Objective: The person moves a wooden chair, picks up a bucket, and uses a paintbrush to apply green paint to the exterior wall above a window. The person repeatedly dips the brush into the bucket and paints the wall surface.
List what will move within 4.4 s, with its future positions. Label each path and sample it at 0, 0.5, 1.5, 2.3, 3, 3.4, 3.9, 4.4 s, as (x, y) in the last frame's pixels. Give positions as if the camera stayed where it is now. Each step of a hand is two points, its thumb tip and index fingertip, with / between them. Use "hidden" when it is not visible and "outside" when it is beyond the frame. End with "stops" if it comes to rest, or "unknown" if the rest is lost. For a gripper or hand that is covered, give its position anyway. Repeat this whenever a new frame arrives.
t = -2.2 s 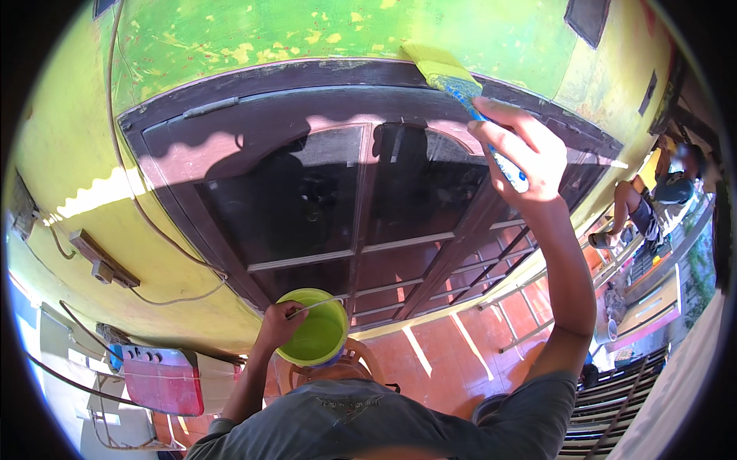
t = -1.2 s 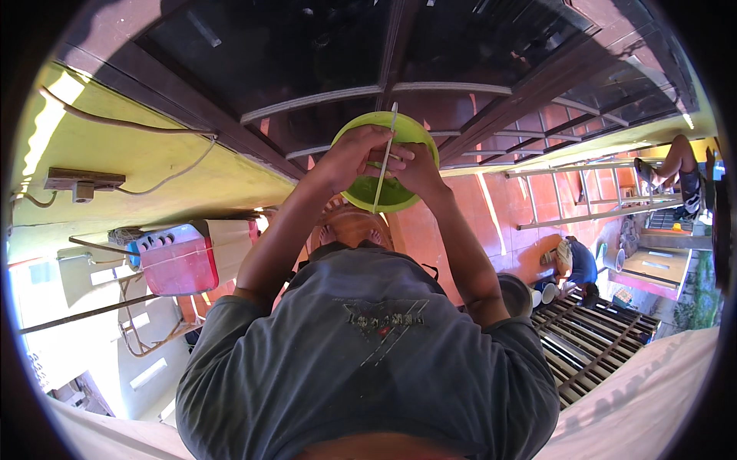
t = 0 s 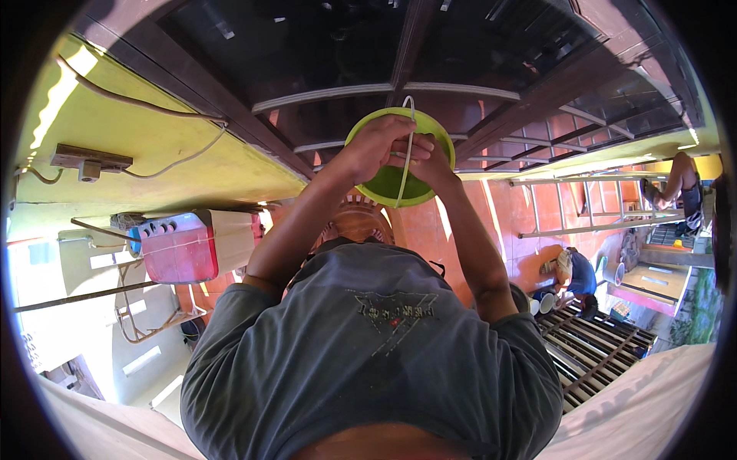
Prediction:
blue-handled paintbrush: hidden hidden (422, 169) (423, 162) (418, 169) (431, 165) (422, 169) (455, 161)
left hand: (410, 120)/(421, 130) (420, 127)/(431, 136) (398, 131)/(408, 141) (395, 127)/(405, 137) (394, 126)/(405, 133) (399, 122)/(407, 128) stops
right hand: (403, 148)/(399, 149) (401, 153)/(398, 151) (418, 168)/(419, 162) (429, 157)/(432, 155) (424, 166)/(425, 163) (436, 163)/(437, 161) (420, 166)/(424, 160) (481, 170)/(476, 169)

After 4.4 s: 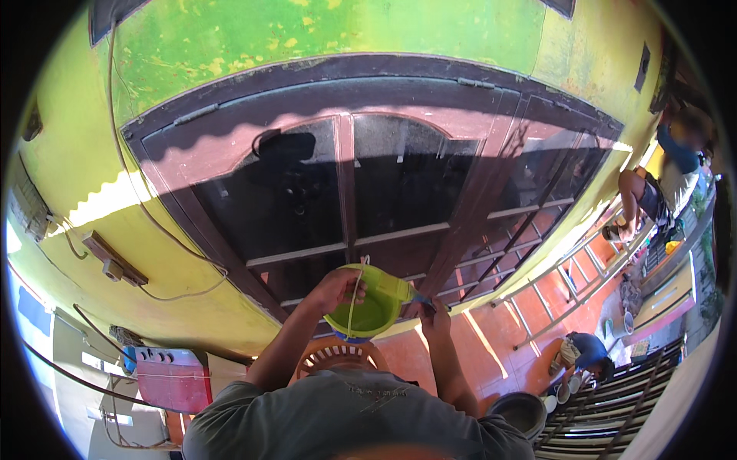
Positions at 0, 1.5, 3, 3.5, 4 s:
green paint bucket: (359, 302) (293, 321) (284, 328) stops
blue-handled paintbrush: (412, 296) outside outside outside outside
left hand: (356, 271)/(363, 276) (299, 305)/(299, 306) (287, 312)/(287, 320) stops

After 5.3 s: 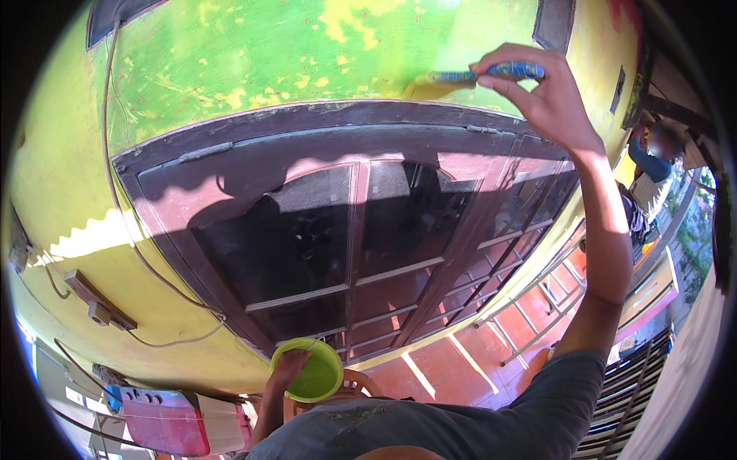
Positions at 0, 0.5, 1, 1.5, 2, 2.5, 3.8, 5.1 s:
green paint bucket: (307, 370) (317, 367) (325, 366) (322, 371) (324, 367) (324, 371) (307, 365) (311, 358)
blue-handled paintbrush: (470, 78) (485, 95) (487, 108) (488, 120) (496, 92) (503, 65) hidden outside
left hand: (308, 353)/(306, 362) (317, 349)/(316, 358) (327, 349)/(326, 358) (326, 352)/(325, 359) (326, 349)/(326, 356) (326, 351)/(326, 358) (309, 348)/(307, 355) (317, 341)/(315, 349)
right hand: (490, 77)/(487, 66) (501, 107)/(496, 96) unknown

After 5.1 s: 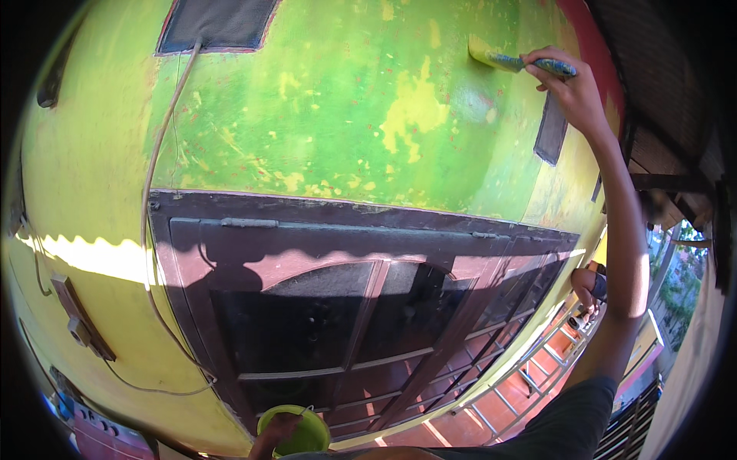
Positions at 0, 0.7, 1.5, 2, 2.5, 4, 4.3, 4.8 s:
green paint bucket: (294, 432) (295, 443) (290, 439) (304, 442) (304, 441) (317, 444) stops
blue-handled paintbrush: (516, 63) (534, 64) (508, 166) (480, 235) hidden (515, 157) (516, 154) (518, 149)
left hand: (302, 417)/(299, 425) (299, 432)/(298, 431) (294, 424)/(291, 431) (307, 427)/(302, 435) (308, 426)/(305, 433) (317, 428)/(314, 436) (319, 431)/(315, 438) (318, 425)/(315, 433)
right hand: (530, 65)/(526, 59) (514, 63)/(513, 50) (541, 49)/(542, 46) (489, 244)/(489, 231) (502, 69)/(507, 60) (535, 154)/(534, 150) (548, 116)/(550, 112) (534, 142)/(530, 136)

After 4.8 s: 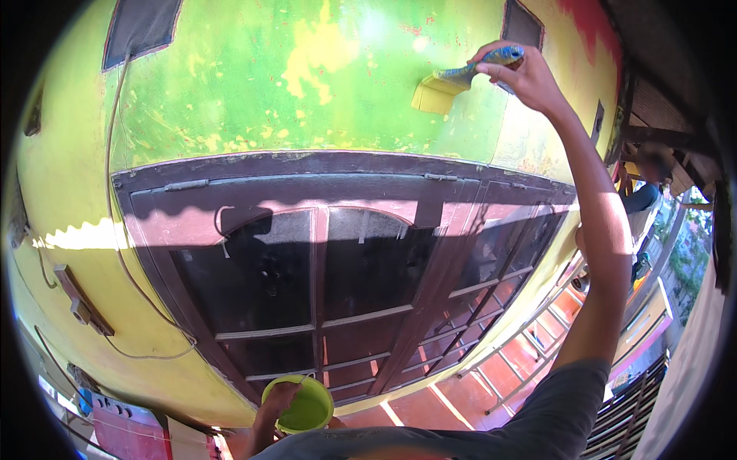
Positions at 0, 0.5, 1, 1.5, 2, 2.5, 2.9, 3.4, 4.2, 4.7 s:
green paint bucket: (297, 405) (291, 405) (290, 407) (294, 409) (258, 416) (197, 423) (175, 422) (177, 410) (190, 401) (201, 403)
blue-handled paintbrush: (461, 76) (469, 95) (477, 116) (481, 179) (479, 229) (269, 345) (216, 368) (201, 392) (222, 384) (237, 379)
left hand: (298, 385)/(296, 393) (292, 386)/(288, 393) (292, 387)/(289, 396) (293, 390)/(292, 402) (258, 396)/(263, 406) (176, 395)/(196, 407) (148, 391)/(174, 400) (149, 377)/(177, 389) (166, 366)/(191, 375) (181, 368)/(205, 376)
right hand: (477, 65)/(475, 61) outside (492, 119)/(488, 109) outside (502, 257)/(508, 246) (288, 338)/(290, 334) (223, 350)/(224, 348) (195, 390)/(199, 384) (211, 393)/(216, 390) (230, 377)/(237, 375)

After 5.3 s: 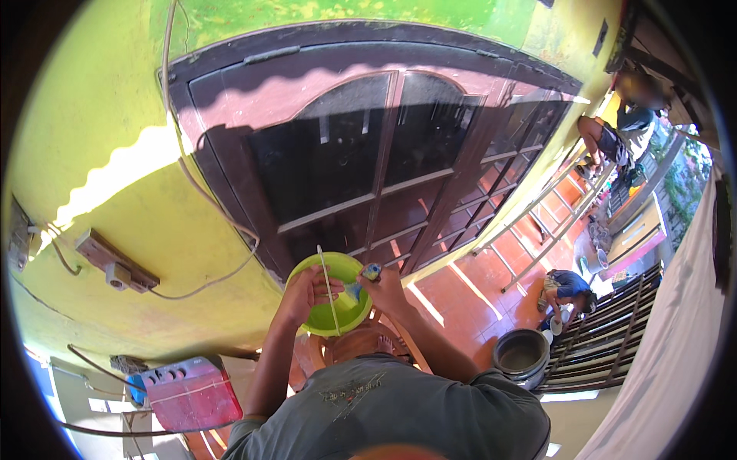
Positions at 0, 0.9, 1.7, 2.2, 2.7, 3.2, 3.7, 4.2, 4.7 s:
green paint bucket: (329, 294) (369, 276) (406, 251) (424, 235) (414, 242) (383, 254) (371, 265) (378, 266) (376, 261)
blue-handled paintbrush: (359, 285) (390, 266) (422, 243) (453, 241) (475, 202) outside (527, 18) outside outside
left hand: (313, 266)/(330, 270) (361, 244)/(373, 250) (396, 221)/(406, 229) (414, 205)/(424, 215) (403, 218)/(412, 226) (376, 228)/(383, 235) (361, 237)/(368, 244) (363, 241)/(371, 247) (369, 239)/(375, 245)
right hand: (359, 278)/(363, 274) (388, 261)/(393, 254) (429, 234)/(434, 232) (474, 241)/(469, 243) (491, 205)/(485, 204) outside (540, 20)/(537, 14) outside outside

